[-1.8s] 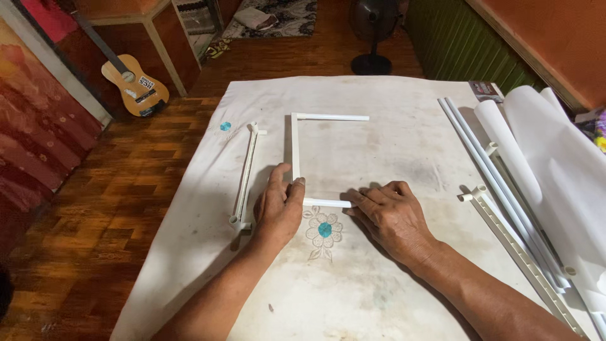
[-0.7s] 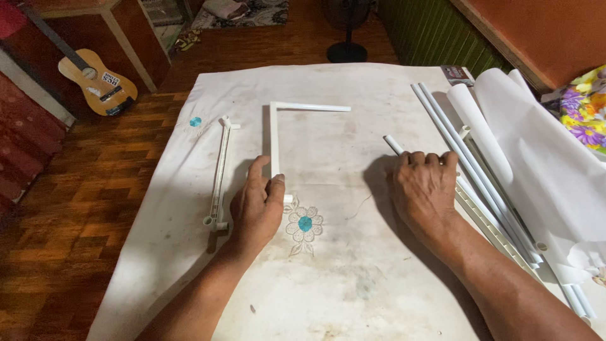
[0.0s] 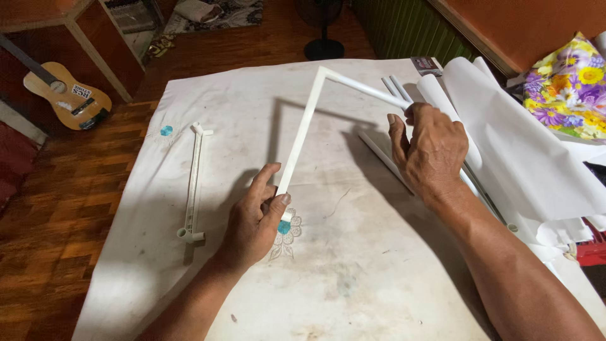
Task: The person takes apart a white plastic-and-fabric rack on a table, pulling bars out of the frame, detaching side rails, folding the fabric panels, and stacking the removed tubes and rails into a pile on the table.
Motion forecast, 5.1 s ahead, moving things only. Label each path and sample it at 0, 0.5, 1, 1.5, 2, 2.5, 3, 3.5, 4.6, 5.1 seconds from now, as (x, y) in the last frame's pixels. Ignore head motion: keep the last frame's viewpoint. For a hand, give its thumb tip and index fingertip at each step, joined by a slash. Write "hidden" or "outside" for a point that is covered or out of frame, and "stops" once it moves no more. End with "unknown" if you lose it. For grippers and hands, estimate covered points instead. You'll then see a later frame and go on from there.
short white tube: (371, 92) (381, 107) (365, 121) (362, 126) (387, 133) (393, 146) stops
white plastic side rail: (301, 139) (313, 147) (298, 149) (290, 151) (283, 156) (291, 156) (272, 162) (272, 162) (311, 191) (326, 194)
white plastic side rail: (193, 182) (193, 182) (193, 182) (193, 182) (193, 182) (193, 182) (193, 182) (202, 167) (301, 189) (316, 192)
left hand: (286, 198)/(278, 167) (289, 202)/(280, 170) (277, 191)/(272, 182) (272, 188)/(266, 181) (270, 189)/(263, 181) (276, 189)/(268, 179) (240, 176)/(232, 177) (233, 187)/(219, 174) (299, 212)/(290, 185) (280, 207)/(287, 179)
right hand: (395, 128)/(412, 125) (391, 124)/(401, 118) (379, 133)/(390, 133) (376, 141)/(389, 142) (390, 146)/(408, 155) (344, 180)/(352, 163) (327, 194)/(335, 182) (324, 194)/(339, 187) (319, 196)/(313, 171) (318, 201)/(319, 181)

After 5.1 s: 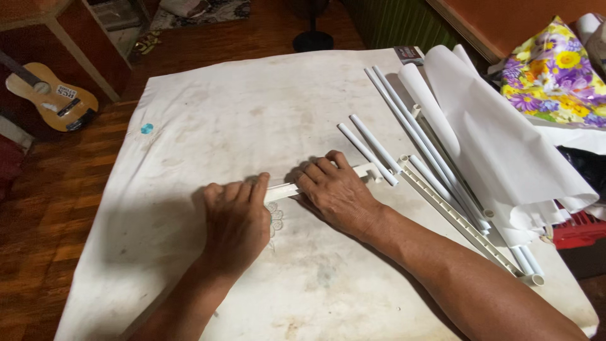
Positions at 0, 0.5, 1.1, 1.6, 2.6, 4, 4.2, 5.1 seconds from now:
white plastic side rail: (305, 188) (326, 161) (413, 117) (361, 92) stops
white plastic side rail: (292, 186) (323, 151) (413, 101) (375, 54) stops
white plastic side rail: (448, 158) (448, 158) hidden hidden hidden (426, 120) (426, 120) (432, 130)
left hand: (259, 202)/(266, 174) (280, 206)/(277, 182) (272, 204)/(267, 189) (264, 202)/(264, 190) (268, 194)/(267, 185) (294, 155)/(287, 159) stops
right hand: (298, 194)/(298, 174) (324, 173)/(334, 153) (408, 133)/(424, 133) (366, 154)/(385, 148) (429, 122)/(436, 102) (416, 138)/(421, 129) (413, 143)/(421, 140) (432, 137)/(439, 138)

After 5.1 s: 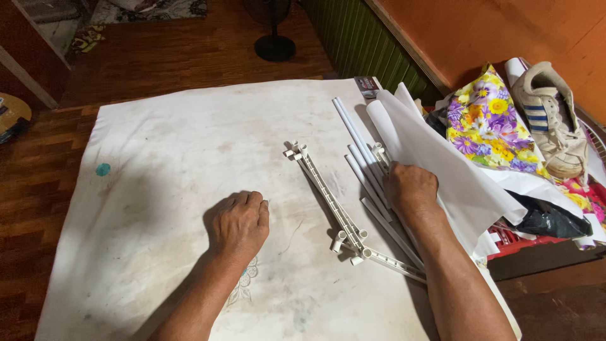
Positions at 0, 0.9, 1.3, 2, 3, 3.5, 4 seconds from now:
white plastic side rail: (390, 263) (390, 263) (390, 263) (369, 248) (302, 210) (309, 200) (316, 205)
white plastic side rail: (388, 169) (378, 163) (366, 174) (350, 176) stops
white fabric panels: (445, 170) (430, 164) (406, 174) stops
right hand: (388, 175)/(394, 174) (373, 171)/(383, 165) (357, 177)/(369, 159) (336, 246)/(356, 235) (312, 211)/(321, 188) (325, 208)/(325, 190) (337, 201)/(346, 187)

